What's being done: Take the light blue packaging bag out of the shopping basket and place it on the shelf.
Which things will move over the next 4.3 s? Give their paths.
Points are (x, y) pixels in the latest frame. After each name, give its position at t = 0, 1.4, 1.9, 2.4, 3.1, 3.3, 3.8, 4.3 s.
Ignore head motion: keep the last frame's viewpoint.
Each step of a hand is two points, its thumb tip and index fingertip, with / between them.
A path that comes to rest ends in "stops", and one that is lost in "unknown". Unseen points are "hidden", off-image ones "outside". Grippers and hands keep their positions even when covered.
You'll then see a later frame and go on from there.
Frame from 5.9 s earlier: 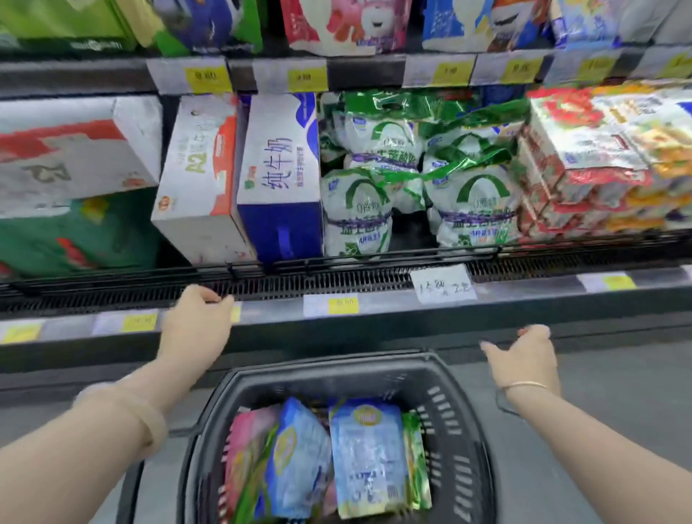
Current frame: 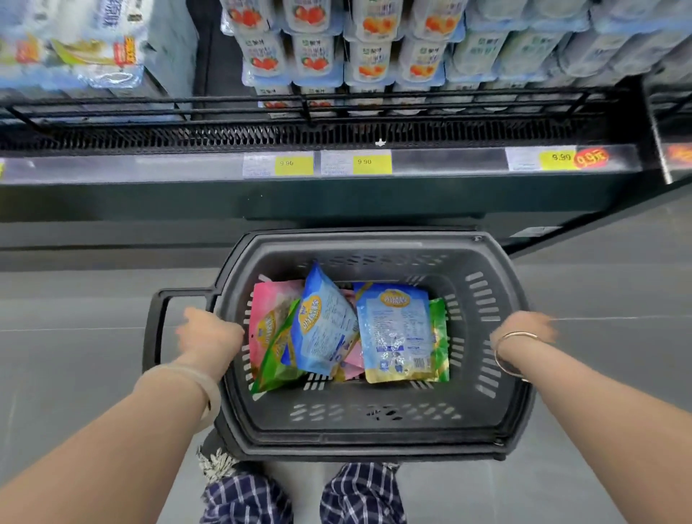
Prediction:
black shopping basket: (368, 344) (399, 286) stops
light blue koala bag: (322, 322) (349, 315) (379, 35) hidden hidden hidden hidden hidden
light blue koala bag: (395, 333) (419, 320) (569, 18) hidden hidden hidden outside outside
left hand: (235, 336)/(201, 328) (316, 323)/(324, 312) outside unknown
right hand: (504, 335)/(523, 329) (463, 326)/(453, 323) (558, 95)/(569, 70) unknown

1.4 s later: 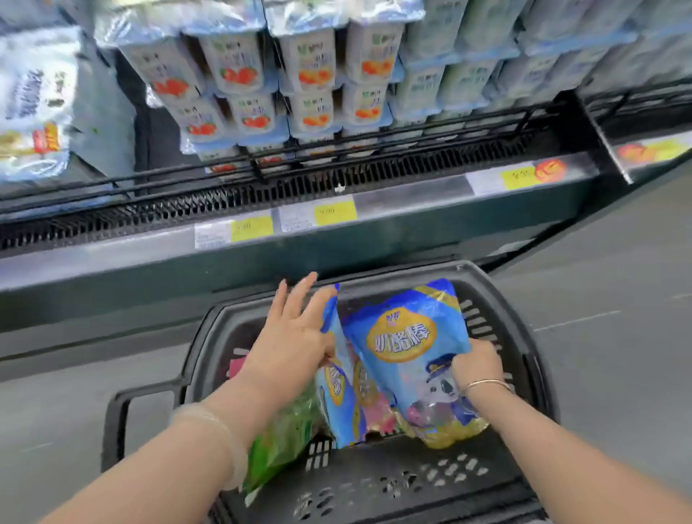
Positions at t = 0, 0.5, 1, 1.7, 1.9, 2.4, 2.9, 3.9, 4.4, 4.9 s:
light blue koala bag: (337, 378) (302, 58) hidden hidden hidden hidden hidden hidden outside outside
light blue koala bag: (416, 362) (523, 24) hidden hidden hidden outside outside outside outside hidden
left hand: (301, 394)/(308, 381) outside unknown
right hand: (465, 361)/(453, 358) (526, 108)/(534, 79) unknown

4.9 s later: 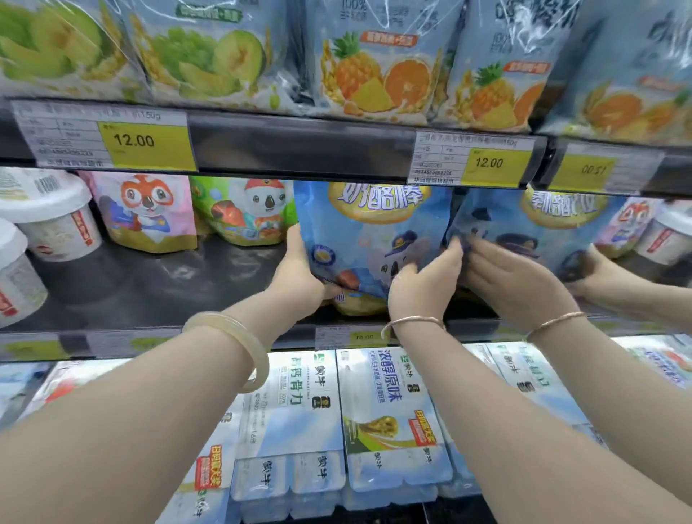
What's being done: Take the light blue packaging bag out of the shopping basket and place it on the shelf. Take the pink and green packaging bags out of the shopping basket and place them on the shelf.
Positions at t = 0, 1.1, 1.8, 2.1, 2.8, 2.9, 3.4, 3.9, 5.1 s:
light blue koala bag: (373, 240) (385, 230) stops
left hand: (345, 291)/(314, 228) (262, 329)/(260, 303) outside outside outside outside outside outside outside
right hand: (415, 264)/(452, 233) (368, 298)/(387, 281) outside outside outside outside outside outside (57, 461)/(25, 481)

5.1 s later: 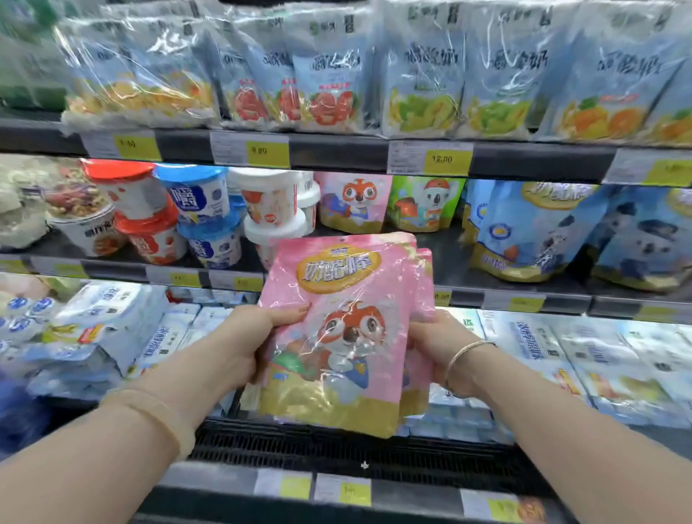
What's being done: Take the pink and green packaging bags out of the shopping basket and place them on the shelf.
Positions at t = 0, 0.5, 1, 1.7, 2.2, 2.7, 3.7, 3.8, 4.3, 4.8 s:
pair of pink snack bags: (344, 330) (363, 230) (371, 221) (367, 209) (363, 213) (364, 199) stops
left hand: (314, 313)/(319, 313) (334, 219)/(329, 218) (344, 209)/(343, 211) (336, 195)/(312, 218) (371, 255)/(305, 218) (355, 268)/(319, 229) outside outside outside outside
right hand: (380, 333)/(384, 334) (402, 210)/(399, 212) (411, 207)/(406, 213) (367, 217)/(387, 208) (398, 177)/(405, 194) (398, 185)/(424, 197) outside outside outside outside

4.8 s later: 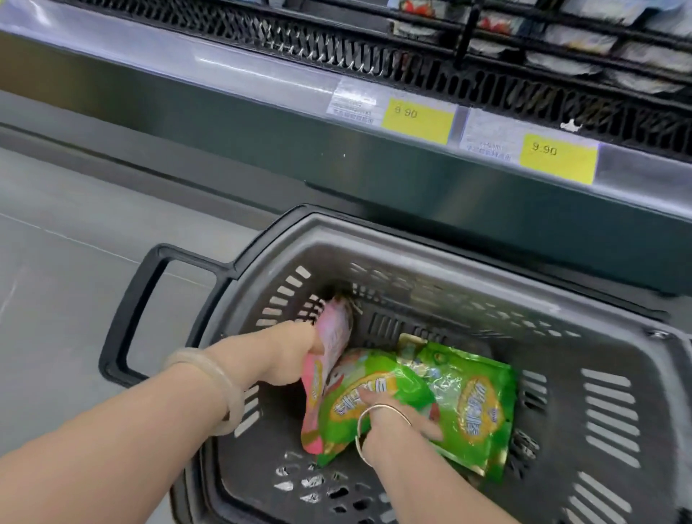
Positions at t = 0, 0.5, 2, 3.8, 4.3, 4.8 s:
pink snack bag: (324, 373) (337, 382) hidden hidden hidden hidden
green koala bag: (368, 398) (385, 359) hidden hidden hidden hidden
left hand: (293, 360)/(317, 350) (326, 323)/(328, 312) unknown
right hand: (361, 390)/(375, 407) (425, 372)/(407, 356) unknown

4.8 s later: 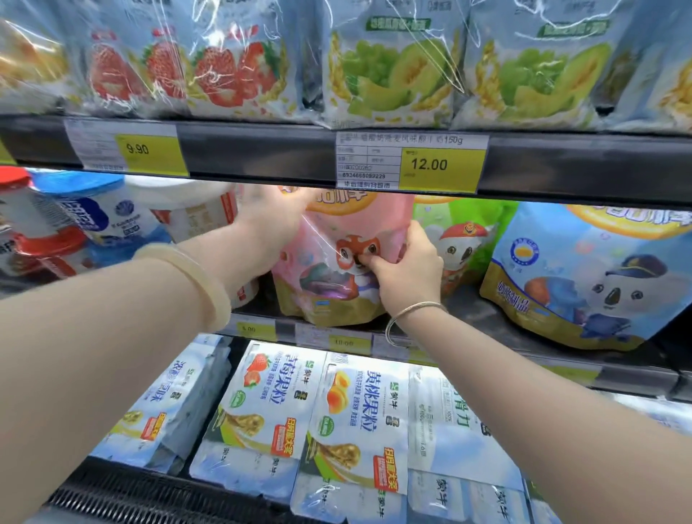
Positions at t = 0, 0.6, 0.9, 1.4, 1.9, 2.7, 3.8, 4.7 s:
light blue koala bag: (584, 272) (584, 272) (584, 272) (584, 272) (584, 272) (584, 272) (600, 270) hidden
pink snack bag: (341, 254) (321, 247) (304, 243) (304, 243) (304, 243) (304, 243) (304, 243) hidden
green koala bag: (456, 243) (456, 243) (438, 238) (441, 226) (423, 232) (447, 235) (451, 234) hidden
left hand: (324, 186)/(297, 177) (345, 316)/(263, 235) (365, 300)/(377, 265) (370, 312)/(353, 269) (398, 288)/(377, 227) (436, 252)/(477, 195) (523, 271)/(526, 275) outside
right hand: (363, 247)/(384, 241) (367, 249)/(362, 255) (413, 286)/(409, 222) (396, 264)/(419, 189) (397, 275)/(435, 199) (578, 320)/(516, 276) (548, 318)/(656, 278) outside

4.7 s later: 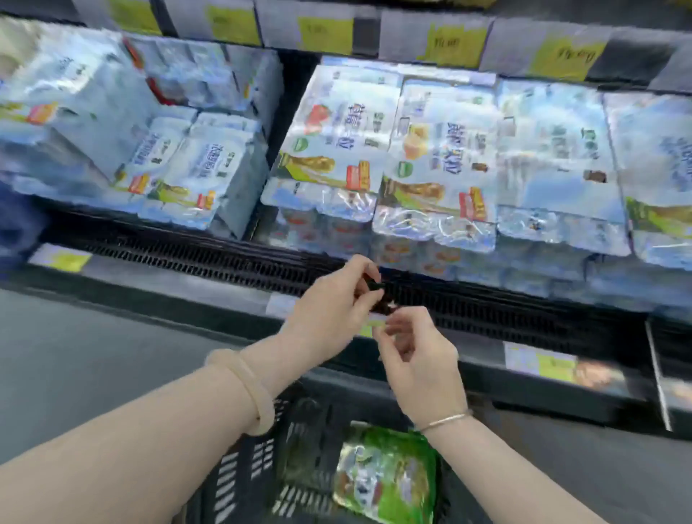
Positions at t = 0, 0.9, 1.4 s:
green koala bag: (387, 475) (369, 483) (327, 455)
left hand: (382, 289)/(380, 281) (328, 463)/(319, 435) (316, 453)/(323, 430)
right hand: (373, 330)/(382, 326) (392, 483)/(404, 494) (345, 450)/(337, 452)

